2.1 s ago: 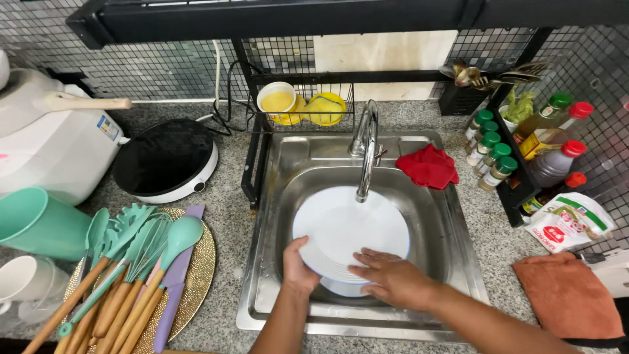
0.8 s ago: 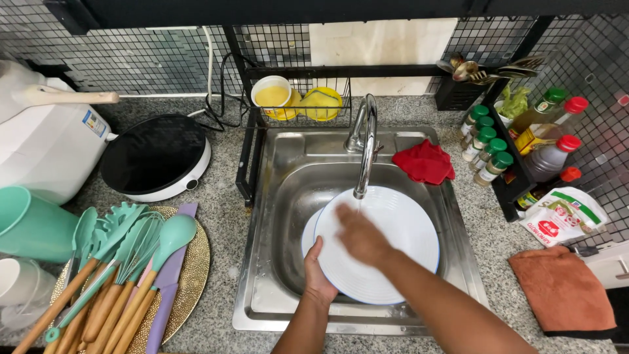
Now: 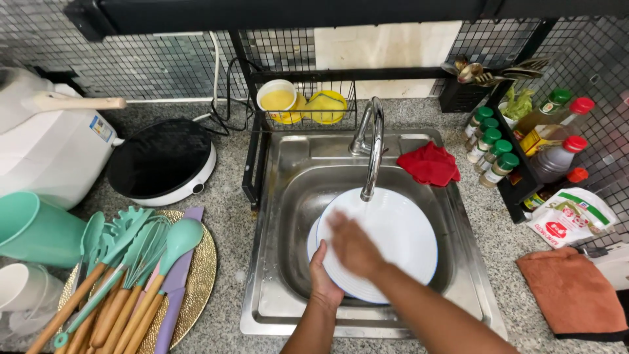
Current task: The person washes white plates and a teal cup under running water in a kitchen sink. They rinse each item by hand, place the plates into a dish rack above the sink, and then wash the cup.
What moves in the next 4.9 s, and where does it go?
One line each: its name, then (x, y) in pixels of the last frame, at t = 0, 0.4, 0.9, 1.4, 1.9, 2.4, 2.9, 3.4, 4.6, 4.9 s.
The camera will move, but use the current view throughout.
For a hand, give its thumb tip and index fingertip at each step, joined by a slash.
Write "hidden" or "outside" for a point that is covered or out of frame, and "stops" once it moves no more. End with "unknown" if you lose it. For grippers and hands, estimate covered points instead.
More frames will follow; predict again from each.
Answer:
white plate with blue rim: (377, 245) (363, 233) (370, 237) (355, 231) (362, 232) (365, 220) (384, 222) (354, 231) (360, 237) (369, 236)
left hand: (323, 241)/(341, 232) (314, 239)/(329, 231) (316, 239)/(334, 229) (306, 237)/(321, 230) (311, 238)/(330, 227) (314, 215)/(328, 214) (390, 206)/(370, 190) (388, 222)/(376, 196) (398, 244)/(397, 218) (349, 240)/(342, 214)
right hand: (334, 242)/(330, 223) (378, 264)/(364, 242) (346, 218)/(354, 195) (391, 262)/(376, 252) (328, 237)/(326, 207) (407, 201)/(401, 202) (431, 212)/(424, 210) (408, 215)/(393, 219) (416, 226)/(400, 228) (421, 225)/(406, 228)

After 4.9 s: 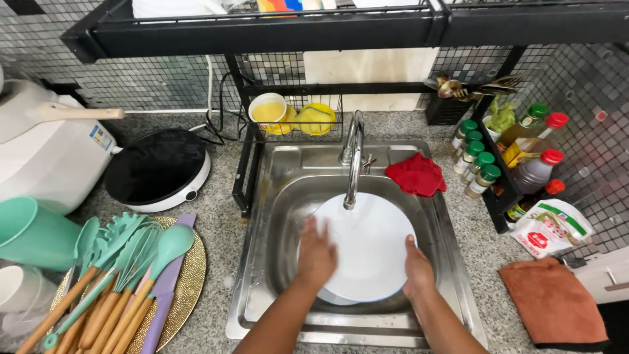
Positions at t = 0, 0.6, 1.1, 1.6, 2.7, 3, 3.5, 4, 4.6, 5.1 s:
white plate with blue rim: (360, 247) (361, 250) (370, 247) (369, 252) (350, 261) (353, 243) (368, 223) (377, 246) (333, 242) (348, 222)
left hand: (339, 250)/(333, 225) (304, 240)/(318, 247) (306, 237)/(327, 243) (309, 240)/(327, 243) (290, 261)/(310, 258) (294, 247)/(317, 244) (321, 223)/(331, 229) (328, 219)/(336, 222) (294, 219)/(305, 215) (316, 235)/(311, 234)
right hand: (410, 236)/(397, 239) (355, 243)/(365, 220) (325, 248)/(318, 232) (322, 250)/(317, 221) (323, 233)/(339, 205) (316, 242)/(320, 217) (406, 198)/(407, 183) (417, 228)/(413, 216) (360, 290)/(354, 242) (373, 264)/(374, 252)

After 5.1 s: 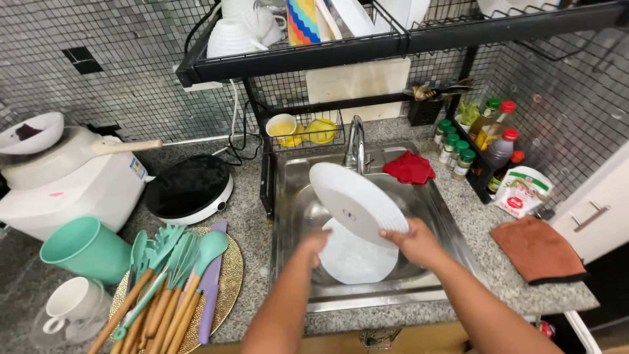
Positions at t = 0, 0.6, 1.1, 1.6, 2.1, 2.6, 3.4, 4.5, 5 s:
white plate with blue rim: (358, 204) (356, 191) (370, 175) (463, 122) outside outside outside outside hidden
left hand: (332, 227)/(326, 229) (319, 179)/(320, 173) (357, 151)/(355, 143) (479, 93)/(468, 90) outside outside outside unknown
right hand: (382, 233)/(382, 226) (399, 212)/(383, 202) (388, 246)/(412, 192) (461, 197)/(495, 150) (556, 65)/(577, 3) outside outside (491, 21)/(494, 26) (383, 226)/(384, 217)

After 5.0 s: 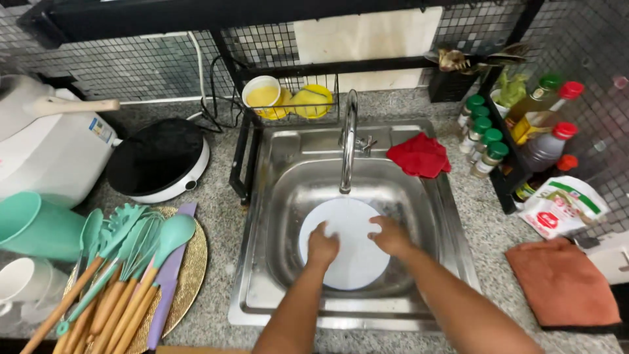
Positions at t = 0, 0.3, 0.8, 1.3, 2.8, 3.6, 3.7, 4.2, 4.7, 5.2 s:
white plate with blue rim: (345, 243) (345, 250) (354, 233) (358, 225) (355, 220) (363, 223) (354, 220) (361, 225) (354, 225) (353, 226)
left hand: (336, 233)/(327, 222) (303, 246)/(301, 251) (309, 221)/(317, 231) (304, 222)/(325, 224) (300, 219)/(322, 219) (305, 219)/(326, 222) (300, 218)/(319, 220) (329, 219)/(309, 203) (374, 201)/(353, 187) (347, 213)/(337, 187)
right hand: (371, 233)/(373, 221) (379, 229)/(388, 221) (385, 214)/(395, 201) (333, 221)/(337, 199) (351, 225)/(348, 207) (342, 209)/(345, 184) (363, 204)/(371, 179) (407, 211)/(402, 212) (408, 211)/(400, 214) (406, 207)/(395, 212)

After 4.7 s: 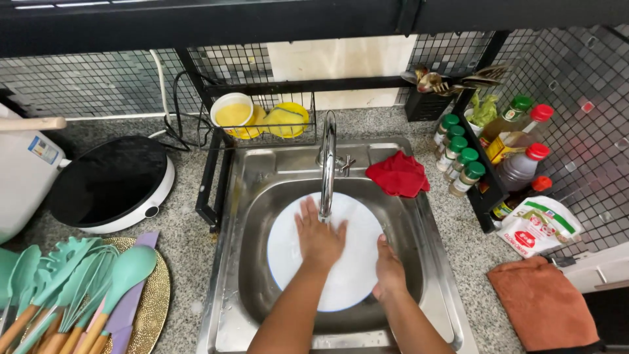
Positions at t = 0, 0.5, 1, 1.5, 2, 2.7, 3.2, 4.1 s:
white plate with blue rim: (327, 251) (326, 252) (323, 246) (282, 274) (262, 282) (314, 240) (333, 252) (317, 224)
left hand: (347, 225)/(326, 210) (319, 239)/(308, 211) (312, 312)/(325, 275) (256, 306)/(276, 300) (233, 314)/(253, 304) (303, 251)/(306, 244) (305, 247)/(308, 241) (272, 242)/(287, 234)
right hand: (382, 236)/(375, 238) (380, 231)/(370, 236) (376, 228)/(355, 233) (333, 236)/(323, 239) (325, 221)/(323, 222) (338, 182)/(334, 179) (322, 215)/(324, 198) (360, 200)/(348, 201)

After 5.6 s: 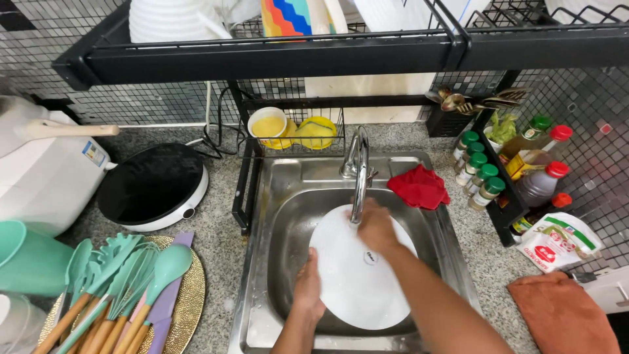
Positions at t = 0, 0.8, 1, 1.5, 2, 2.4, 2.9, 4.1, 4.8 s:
white plate with blue rim: (363, 266) (375, 254) (369, 260) (364, 259) (356, 252) (349, 258) (368, 249) (365, 262) (352, 254)
left hand: (311, 248)/(325, 251) (350, 230)/(337, 225) (387, 229)/(376, 214) (314, 226)/(314, 226) (309, 237)/(317, 240) (298, 237)/(303, 242) (319, 259)/(333, 260) (315, 246)/(327, 255) (296, 249)/(314, 254)
right hand: (349, 217)/(350, 205) (406, 247)/(403, 257) (406, 254)/(400, 259) (418, 248)/(402, 251) (412, 244)/(393, 245) (402, 245)/(392, 246) (414, 230)/(403, 236) (344, 224)/(354, 202) (390, 218)/(382, 221)

